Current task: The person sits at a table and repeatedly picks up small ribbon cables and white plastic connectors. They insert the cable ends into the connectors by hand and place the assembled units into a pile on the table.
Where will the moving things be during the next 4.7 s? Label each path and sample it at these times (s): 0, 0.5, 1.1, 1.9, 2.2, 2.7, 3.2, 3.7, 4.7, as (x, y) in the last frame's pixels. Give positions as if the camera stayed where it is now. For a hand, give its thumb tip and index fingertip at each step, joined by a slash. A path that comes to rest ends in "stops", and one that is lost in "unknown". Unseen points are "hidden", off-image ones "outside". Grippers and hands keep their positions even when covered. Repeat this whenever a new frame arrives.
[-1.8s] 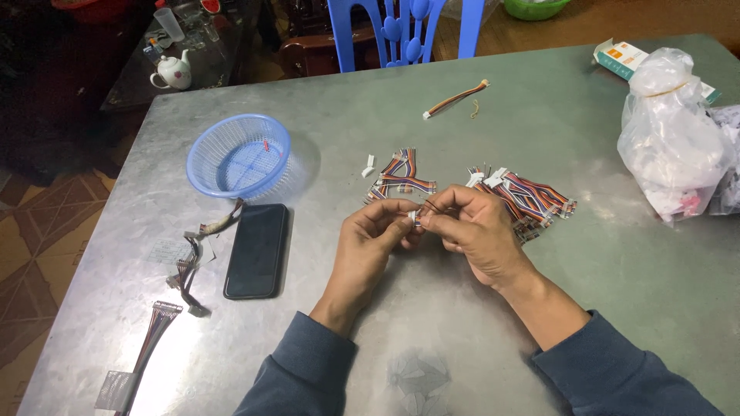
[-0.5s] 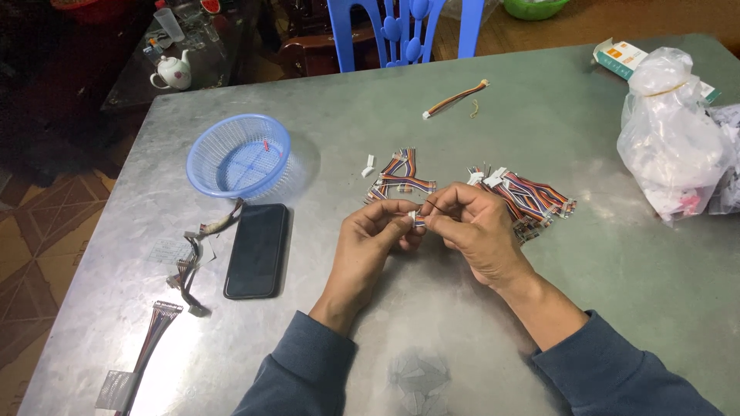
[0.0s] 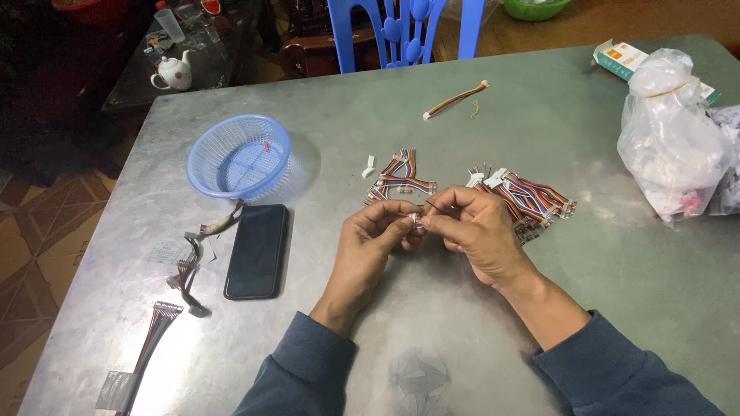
ribbon cable with white connector: (423, 217) (423, 219) (422, 221) (432, 212) (467, 198) hidden hidden hidden hidden
multicolored ribbon cable: hidden hidden hidden (407, 213) (407, 213) (410, 211) (415, 210) (410, 212) (407, 196)
left hand: (413, 220)/(419, 209) (411, 220)/(415, 210) (412, 220)/(418, 210) (397, 211)/(393, 190) (370, 229)/(370, 201) (409, 242)/(401, 240) (411, 238)/(415, 226) (400, 235)/(397, 204) (413, 212)/(407, 206)
right hand: (423, 221)/(430, 219) (423, 216)/(428, 213) (428, 223)/(434, 220) (432, 213)/(436, 208) (465, 204)/(470, 198) (438, 224)/(435, 209) (443, 220)/(445, 219) (443, 215)/(438, 212) (427, 207)/(421, 210)

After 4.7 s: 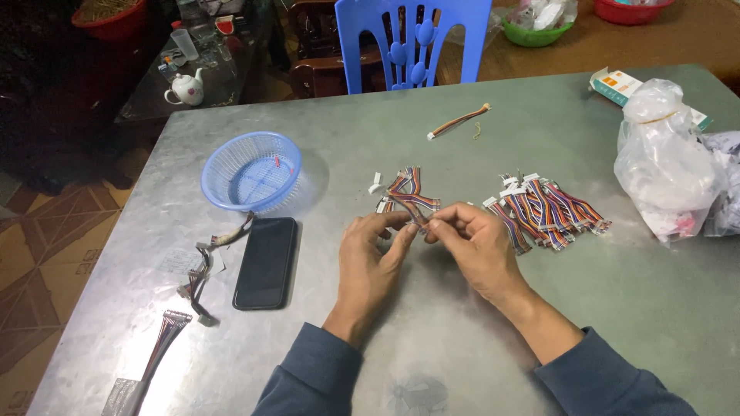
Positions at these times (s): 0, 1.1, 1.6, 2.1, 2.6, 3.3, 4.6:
multicolored ribbon cable: (413, 210) (428, 224) (440, 221) (456, 216) (451, 212) (431, 220) (430, 221)
small white plastic connector: hidden hidden hidden (393, 253) (423, 225) (409, 222) (408, 219)
left hand: (418, 226)/(412, 221) (419, 238)/(417, 242) (416, 235)/(414, 238) (402, 259)/(393, 249) (420, 229)/(422, 220) (403, 222)/(405, 217) (408, 222)/(411, 204)
right hand: (431, 222)/(425, 224) (423, 224)/(424, 228) (419, 220)/(422, 219) (436, 213)/(439, 211) (434, 224)/(433, 223) (424, 220)/(427, 220) (417, 229)/(423, 224)

